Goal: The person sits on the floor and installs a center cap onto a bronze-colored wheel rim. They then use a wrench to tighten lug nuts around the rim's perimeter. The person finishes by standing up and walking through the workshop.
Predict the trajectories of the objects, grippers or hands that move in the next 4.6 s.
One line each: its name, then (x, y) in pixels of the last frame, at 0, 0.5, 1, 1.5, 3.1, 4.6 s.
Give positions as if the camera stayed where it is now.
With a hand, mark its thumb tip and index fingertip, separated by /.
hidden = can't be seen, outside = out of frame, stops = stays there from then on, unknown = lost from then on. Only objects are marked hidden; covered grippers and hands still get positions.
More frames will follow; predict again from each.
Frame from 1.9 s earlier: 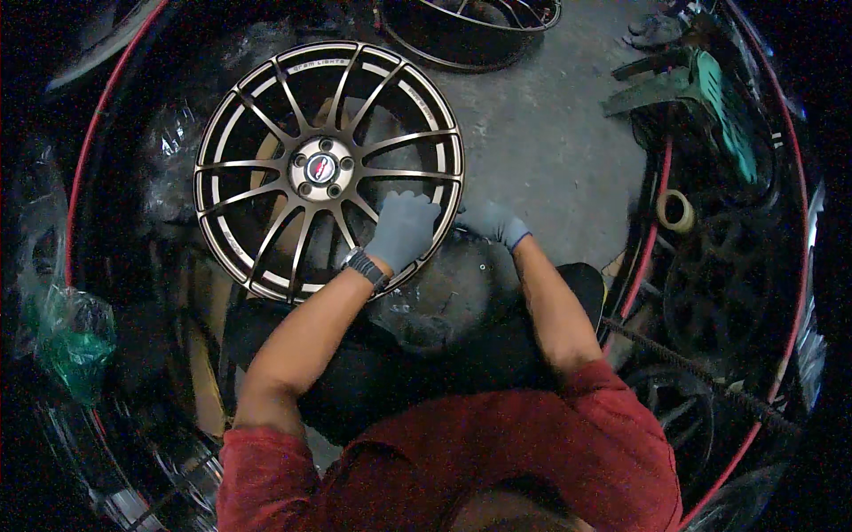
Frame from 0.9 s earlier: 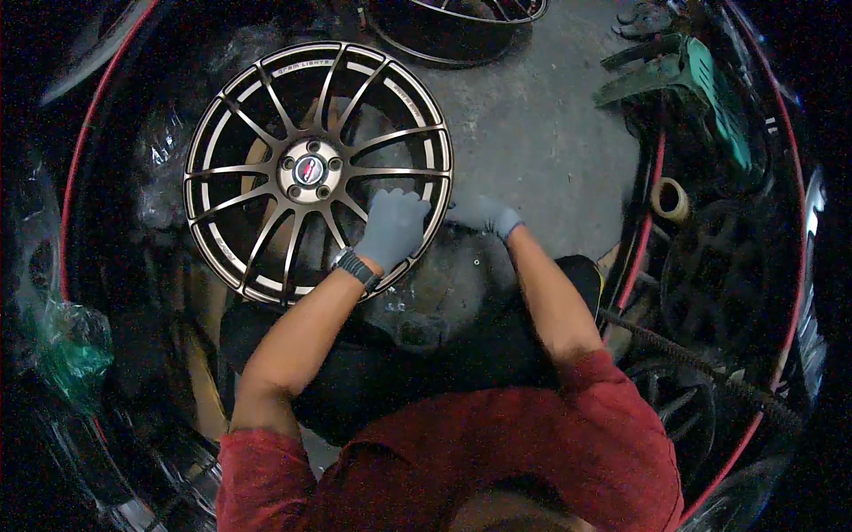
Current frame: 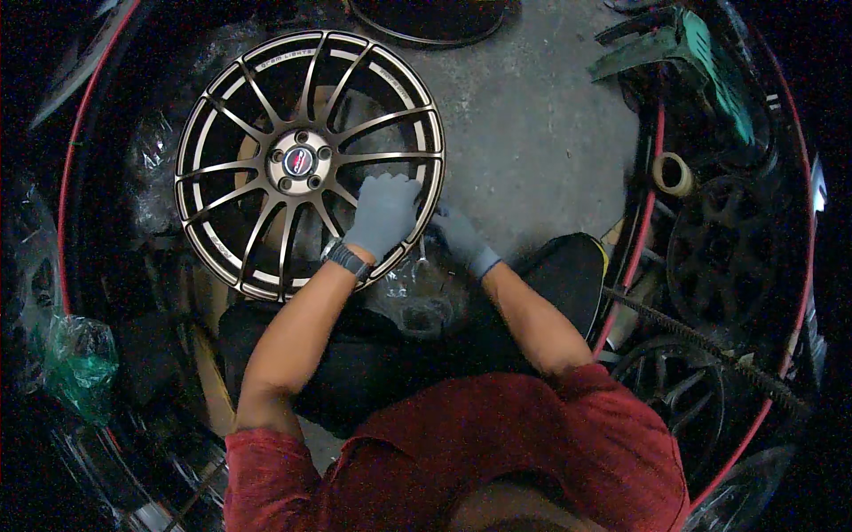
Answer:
small silver combination wrench: (423, 246) (460, 214) (437, 242) (432, 244) (416, 250) hidden
right hand: (422, 214)/(410, 206) (429, 199)/(431, 205) (429, 210)/(427, 204) (426, 213)/(415, 209) (423, 222)/(415, 209) (432, 205)/(429, 200)

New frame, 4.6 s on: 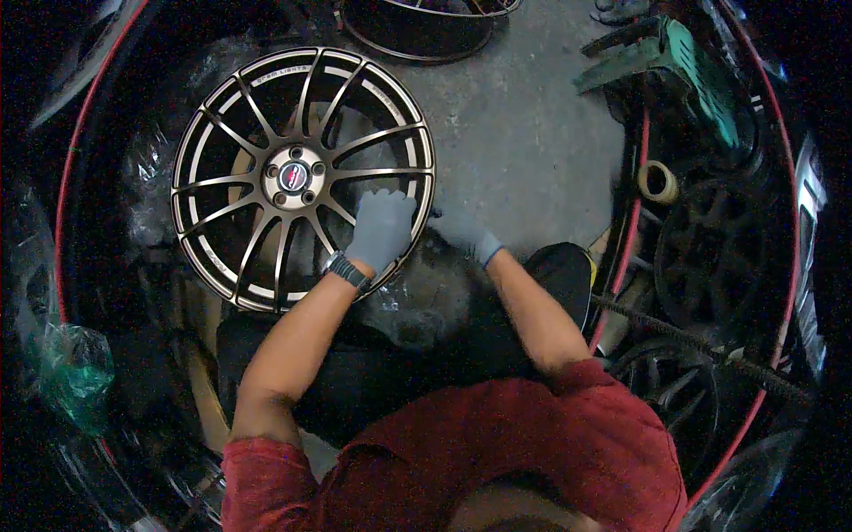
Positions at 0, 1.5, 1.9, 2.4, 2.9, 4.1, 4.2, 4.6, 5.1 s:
small silver combination wrench: hidden (419, 255) (430, 257) (454, 241) (411, 263) (453, 238) (445, 246) (418, 260) (441, 247)
right hand: (422, 219)/(420, 215) (416, 231)/(410, 226) (420, 229)/(412, 225) (425, 217)/(429, 216) (413, 230)/(404, 223) (431, 221)/(433, 215) (428, 221)/(429, 214) (417, 231)/(409, 224) (424, 224)/(415, 224)

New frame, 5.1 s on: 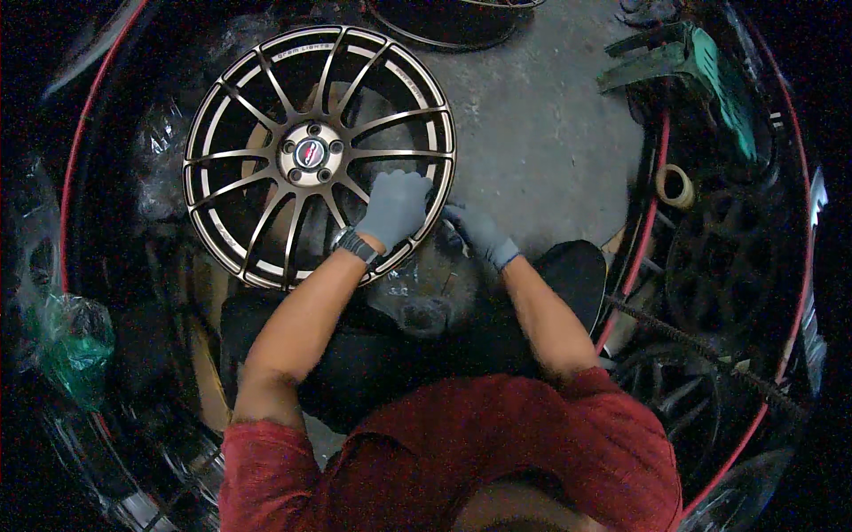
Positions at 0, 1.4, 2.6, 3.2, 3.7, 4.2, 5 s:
small silver combination wrench: (455, 234) (444, 243) (460, 235) (425, 251) (418, 254) (430, 247) (444, 237)
right hand: (440, 210)/(431, 209) (435, 212)/(427, 210) (440, 208)/(445, 209) (429, 218)/(424, 209) (426, 223)/(418, 207) (432, 220)/(425, 208) (439, 203)/(425, 204)

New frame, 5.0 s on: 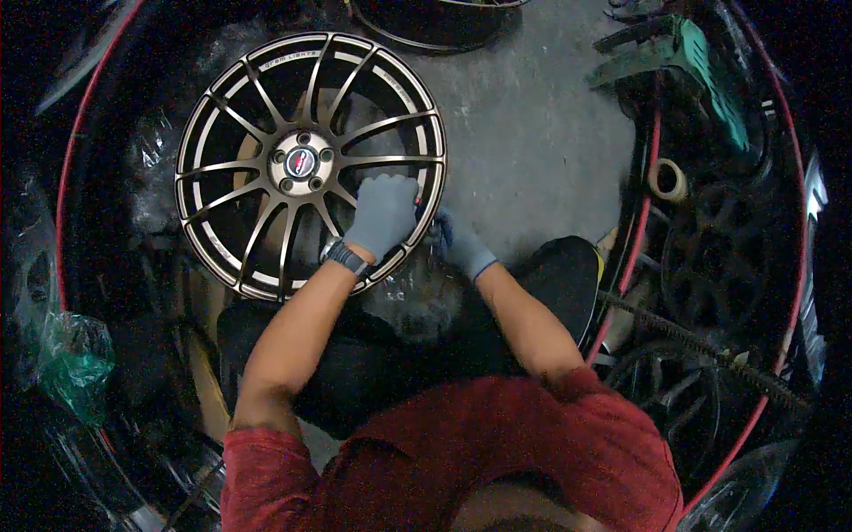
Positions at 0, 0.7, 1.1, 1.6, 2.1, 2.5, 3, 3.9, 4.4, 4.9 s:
small silver combination wrench: (438, 241) (432, 245) (430, 248) (428, 253) (426, 252) (450, 237) (441, 248) (490, 209) (485, 233) (492, 240)
left hand: (407, 198)/(408, 197) (409, 199)/(410, 199) (409, 202)/(415, 195) (411, 201)/(417, 197) (411, 201)/(414, 201) (410, 202)/(413, 200) (411, 203)/(414, 199) (407, 204)/(416, 191) (410, 201)/(413, 194) (388, 162)/(387, 151)
right hand: (432, 207)/(418, 209) (423, 224)/(414, 213) (433, 215)/(425, 217) (427, 217)/(420, 216) (429, 228)/(419, 222) (432, 211)/(426, 211) (426, 217)/(416, 213) (479, 211)/(485, 210) (472, 241)/(477, 231) (448, 230)/(452, 226)

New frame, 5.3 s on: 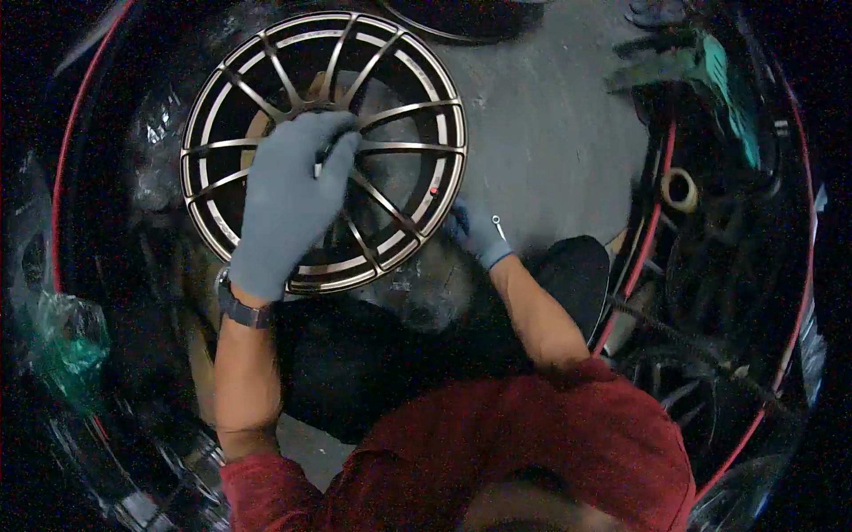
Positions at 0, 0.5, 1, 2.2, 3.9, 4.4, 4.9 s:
left hand: (350, 141)/(350, 119) (380, 185)/(373, 174) (363, 185)/(357, 170) (413, 218)/(406, 210) (444, 298)/(435, 291) (438, 294)/(431, 284) (448, 282)/(428, 276)
right hand: (445, 202)/(434, 194) (454, 197)/(438, 188) (452, 201)/(435, 193) (450, 195)/(432, 187) (447, 192)/(429, 188) (436, 202)/(421, 202) (422, 210)/(417, 193)

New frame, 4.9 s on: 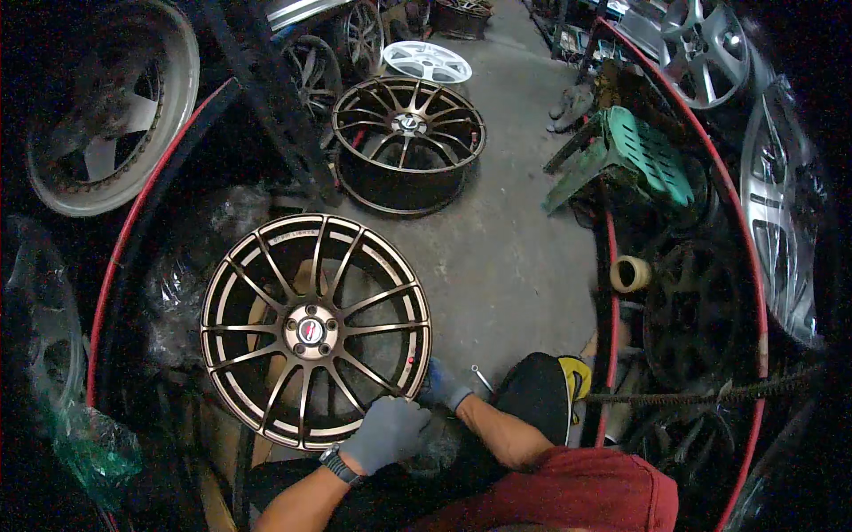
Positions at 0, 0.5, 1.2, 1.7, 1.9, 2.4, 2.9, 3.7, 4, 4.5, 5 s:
small silver combination wrench: (482, 379) (475, 371) (447, 372) (427, 394) (425, 396) (434, 397) (448, 384) (454, 376) (453, 375) (451, 375) hidden
left hand: (433, 427)/(417, 426) (411, 395)/(398, 390) (394, 390)/(383, 385) (382, 388)/(373, 379) (380, 389)/(372, 379) (382, 387)/(375, 377) (383, 386)/(370, 384) (387, 390)/(374, 388) (385, 393)/(374, 389) (386, 397)/(377, 388) (387, 405)/(376, 395)
right hand: (407, 373)/(401, 360) (474, 369)/(485, 366) (443, 356)/(445, 349) (419, 371)/(412, 360) (422, 368)/(415, 356) (424, 365)/(417, 352) (426, 361)/(421, 368) (431, 365)/(425, 363) (428, 358)/(419, 358) (425, 359)/(417, 352) (450, 419)/(443, 412)

